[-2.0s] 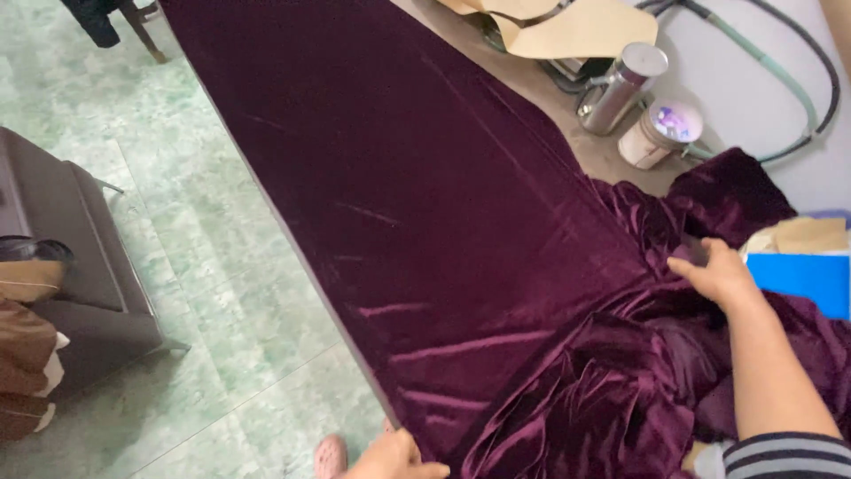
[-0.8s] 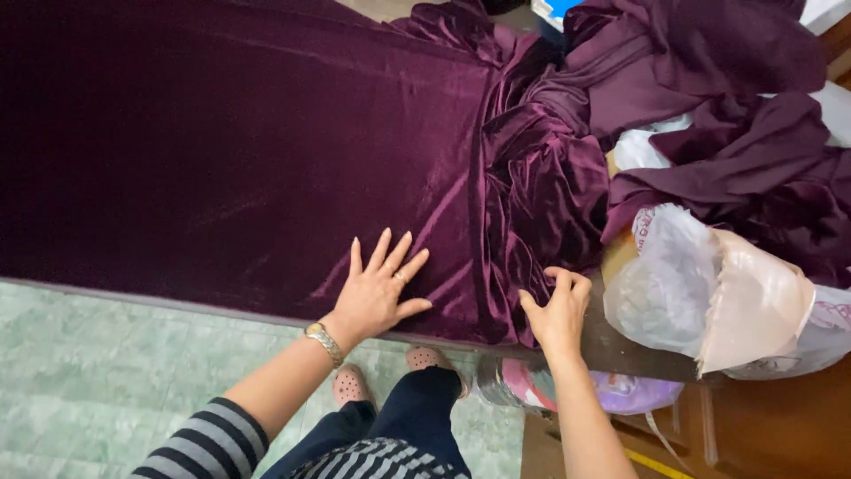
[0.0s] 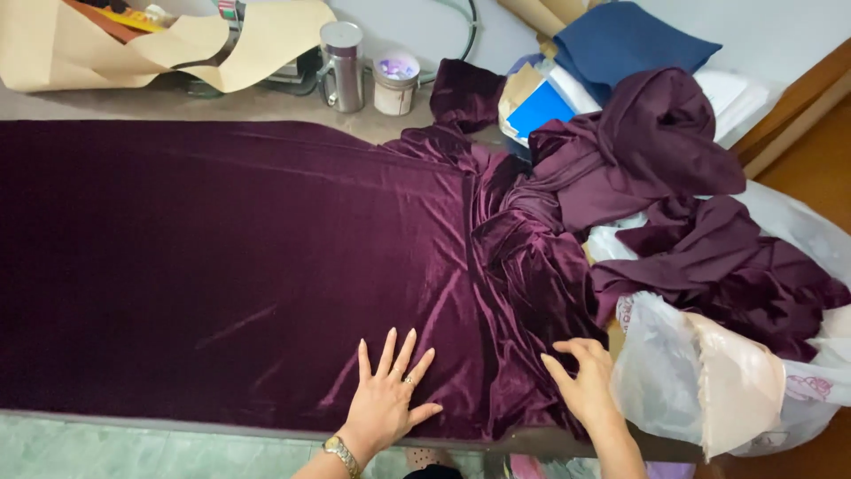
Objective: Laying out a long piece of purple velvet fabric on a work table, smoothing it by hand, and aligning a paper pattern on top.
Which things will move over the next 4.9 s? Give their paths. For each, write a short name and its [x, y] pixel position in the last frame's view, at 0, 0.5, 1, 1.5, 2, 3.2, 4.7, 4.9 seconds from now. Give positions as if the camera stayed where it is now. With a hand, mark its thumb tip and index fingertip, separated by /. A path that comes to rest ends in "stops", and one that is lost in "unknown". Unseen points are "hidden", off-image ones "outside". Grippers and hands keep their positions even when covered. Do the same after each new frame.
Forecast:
long purple velvet fabric: [253, 273] [248, 276] [228, 279] [228, 279] [236, 253] [282, 289] [246, 255] [243, 250]
left hand: [442, 408]/[434, 349] [440, 408]/[433, 347] [429, 364]/[420, 324] [391, 184]/[385, 181] [406, 149]/[402, 143] [363, 154]/[357, 147] [431, 111]/[433, 102] [450, 135]/[454, 128]
right hand: [546, 358]/[554, 349] [478, 319]/[476, 305] [475, 261]/[470, 260] [486, 144]/[485, 143] [465, 152]/[472, 144] [487, 140]/[476, 140] [481, 139]/[480, 141] [462, 122]/[474, 119]

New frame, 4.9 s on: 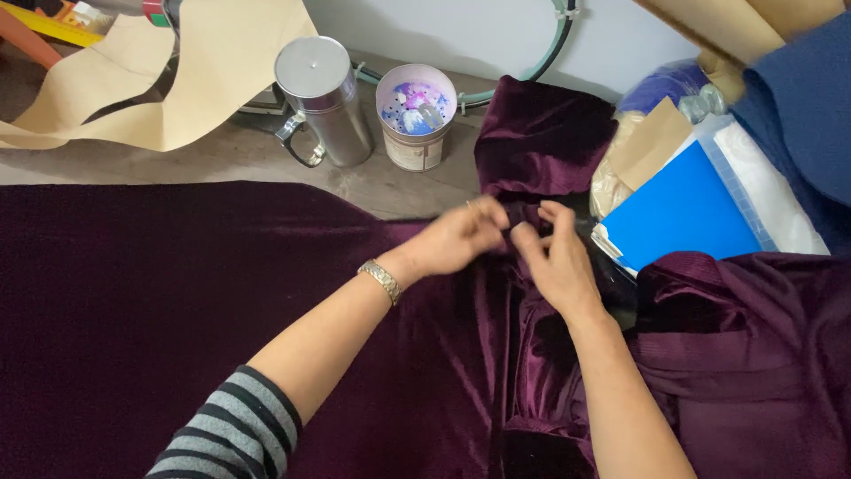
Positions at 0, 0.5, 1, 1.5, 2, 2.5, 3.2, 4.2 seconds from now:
long purple velvet fabric: [239, 306] [238, 305] [226, 303] [215, 317] [311, 335] [305, 336] [312, 362] [311, 303]
left hand: [497, 236]/[507, 223] [428, 218]/[418, 216] [441, 198]/[430, 197] [433, 237]/[430, 232] [302, 212]/[293, 198] [321, 216]/[315, 187] [392, 292]/[413, 261] outside
right hand: [520, 226]/[545, 208] [504, 279]/[534, 226] [545, 233]/[552, 222] [475, 293]/[466, 278] [491, 276]/[487, 260] [489, 251]/[497, 223] [430, 344]/[426, 321] outside

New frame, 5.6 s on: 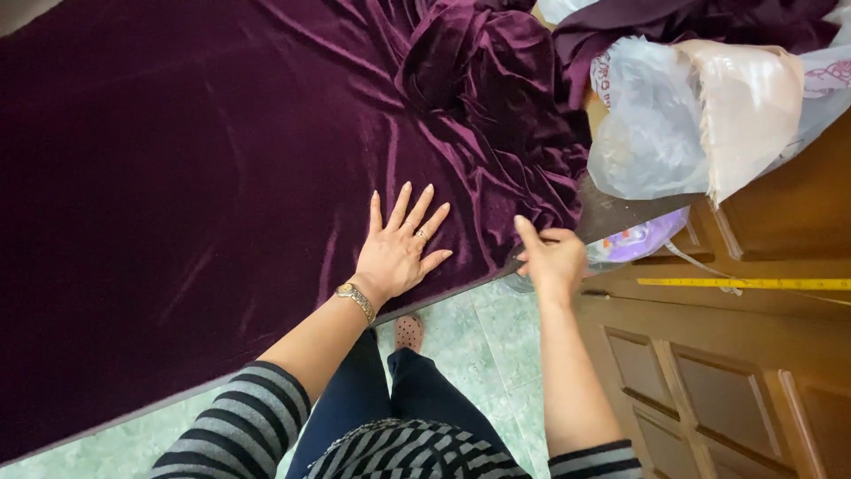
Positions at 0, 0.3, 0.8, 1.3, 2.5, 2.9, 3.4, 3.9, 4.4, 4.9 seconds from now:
long purple velvet fabric: [199, 186] [190, 195] [151, 198] outside outside outside outside outside outside outside
left hand: [452, 253]/[450, 205] [451, 253]/[449, 205] [460, 271]/[451, 220] [283, 291]/[258, 251] outside outside outside outside outside outside
right hand: [519, 223]/[540, 235] [530, 237]/[540, 241] [486, 218]/[499, 189] [436, 223]/[448, 187] outside outside outside outside outside outside

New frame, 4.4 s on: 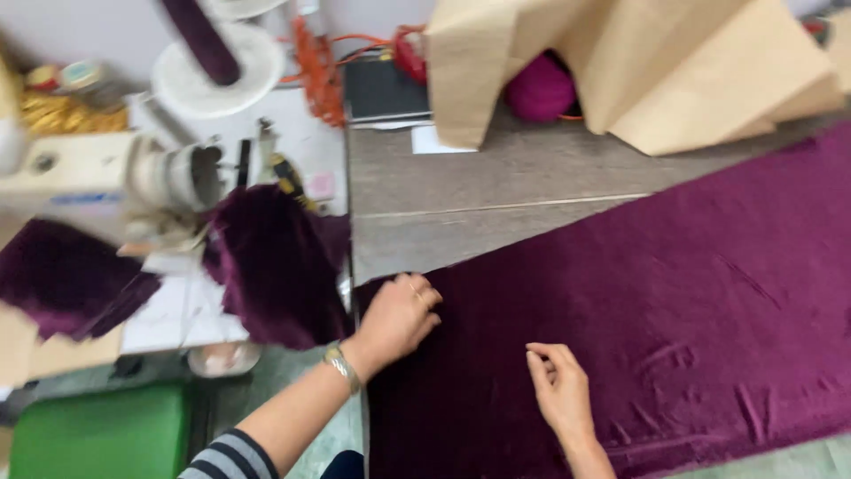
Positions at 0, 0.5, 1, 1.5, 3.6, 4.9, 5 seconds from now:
long purple velvet fabric: [678, 319] [712, 278] [678, 302] [674, 313] [677, 307] [572, 331] [572, 332]
left hand: [438, 319]/[438, 302] [468, 346]/[492, 306] [452, 276]/[453, 247] [450, 285]/[446, 268] [438, 280]/[430, 287] [396, 291]/[387, 283] [393, 294]/[386, 284]
right hand: [531, 356]/[525, 350] [517, 396]/[513, 390] outside outside unknown

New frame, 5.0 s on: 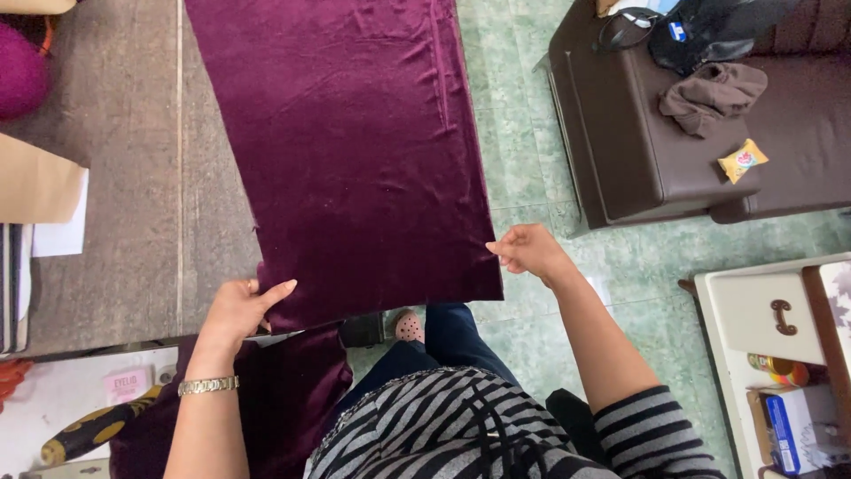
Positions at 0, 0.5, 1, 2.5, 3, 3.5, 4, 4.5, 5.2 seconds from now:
long purple velvet fabric: [346, 113] [313, 32] stops
left hand: [287, 288]/[277, 298] [312, 237]/[277, 203] [329, 229]/[291, 192] [302, 117]/[261, 97] [357, 190]/[304, 181] [347, 160]/[297, 160] outside outside [429, 198]/[403, 230]
right hand: [489, 246]/[500, 249] [471, 203]/[482, 173] [440, 202]/[457, 166] [457, 82]/[463, 53] outside outside outside outside outside

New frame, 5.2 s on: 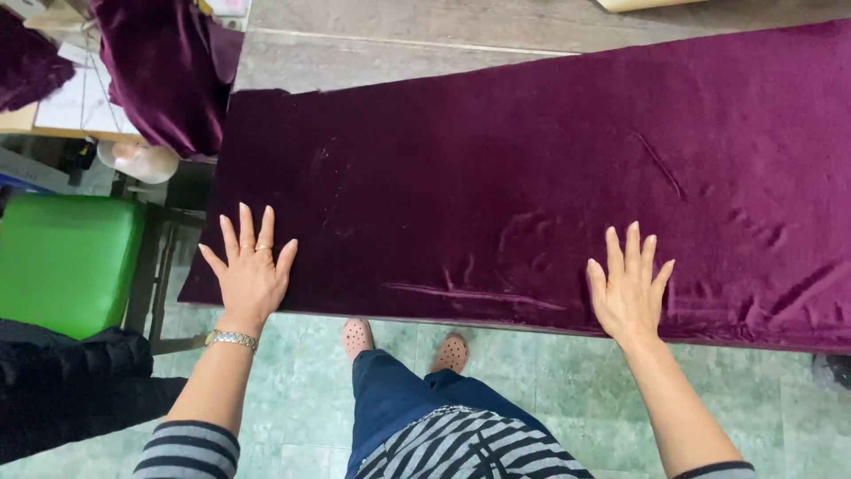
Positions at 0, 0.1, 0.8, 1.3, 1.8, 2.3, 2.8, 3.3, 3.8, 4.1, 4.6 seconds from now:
long purple velvet fabric: [585, 180] [585, 180] [514, 187] [515, 190] [514, 195] [526, 194] [542, 192] [556, 195] [566, 195] [567, 198] [557, 198]
left hand: [296, 244]/[270, 212] [295, 244]/[270, 212] [197, 314]/[196, 302] [190, 306]/[197, 300] [187, 303]/[197, 298] [205, 305]/[209, 295] [238, 306]/[249, 299] [294, 313]/[298, 294] [432, 326]/[443, 291] [437, 322]/[448, 298] [431, 322]/[445, 308]
right hand: [593, 265]/[612, 233] [593, 266]/[612, 234] [446, 296]/[442, 285] [382, 320]/[374, 310] [383, 318]/[376, 311] [382, 319]/[373, 306] [392, 318]/[386, 311] [471, 326]/[468, 305] [519, 326]/[516, 306] [521, 327]/[519, 308] [525, 326]/[526, 317]

